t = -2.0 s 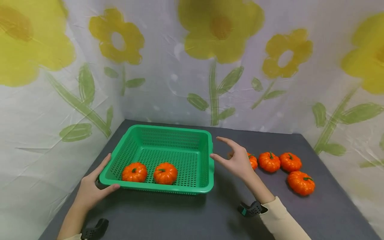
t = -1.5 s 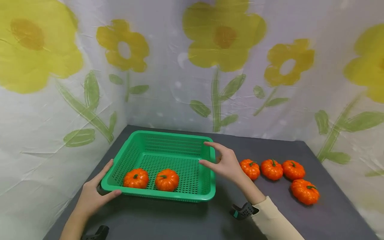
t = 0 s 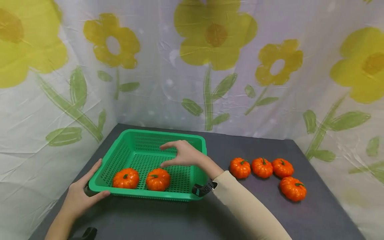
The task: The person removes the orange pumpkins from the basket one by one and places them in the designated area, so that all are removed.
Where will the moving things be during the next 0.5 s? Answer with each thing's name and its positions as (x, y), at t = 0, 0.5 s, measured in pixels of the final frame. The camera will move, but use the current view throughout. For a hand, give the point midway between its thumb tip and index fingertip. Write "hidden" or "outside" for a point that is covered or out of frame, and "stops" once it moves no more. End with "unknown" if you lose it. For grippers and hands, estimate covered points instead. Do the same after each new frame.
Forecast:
right hand: (157, 157) (151, 171)

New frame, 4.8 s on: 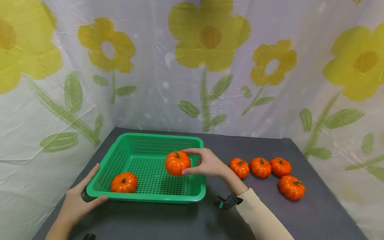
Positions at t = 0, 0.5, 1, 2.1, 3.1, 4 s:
small orange pumpkin: (178, 163) (189, 160) (199, 157) (232, 161) (252, 172) (259, 182)
right hand: (179, 162) (189, 159) (200, 156) (234, 161) (253, 172) (259, 183)

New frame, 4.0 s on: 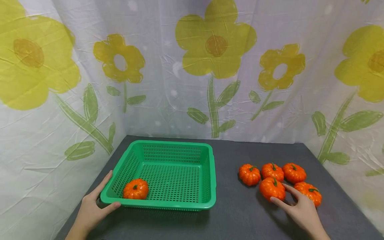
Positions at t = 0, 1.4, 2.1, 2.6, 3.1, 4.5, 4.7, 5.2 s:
small orange pumpkin: (272, 189) (279, 193) stops
right hand: (271, 190) (280, 192) (282, 191) (277, 182) (259, 173) (201, 160) (196, 157) (185, 152)

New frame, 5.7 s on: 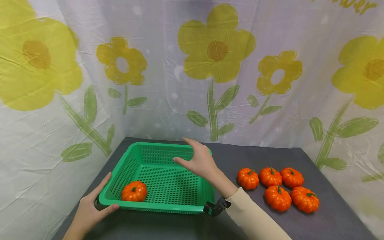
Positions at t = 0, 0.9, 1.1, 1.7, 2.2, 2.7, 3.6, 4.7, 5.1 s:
small orange pumpkin: (134, 192) (134, 192) (134, 192) (134, 192) (134, 192) (134, 192) (133, 193) (138, 178) (144, 170)
right hand: (175, 148) (158, 150) (155, 152) (145, 164) (143, 179) (140, 186) (136, 189) (139, 175) (147, 169)

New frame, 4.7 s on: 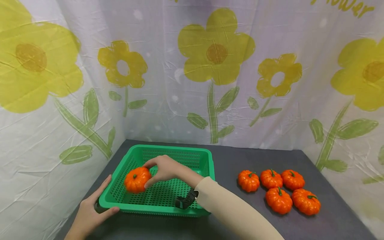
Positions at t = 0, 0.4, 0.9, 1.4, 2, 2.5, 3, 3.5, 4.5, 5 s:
small orange pumpkin: (138, 180) (145, 172) (154, 174) (173, 174) (198, 173) (225, 173) (246, 178) (257, 190) (255, 201) (256, 202)
right hand: (140, 177) (147, 171) (157, 173) (175, 174) (200, 174) (226, 175) (247, 180) (257, 193) (256, 204) (256, 204)

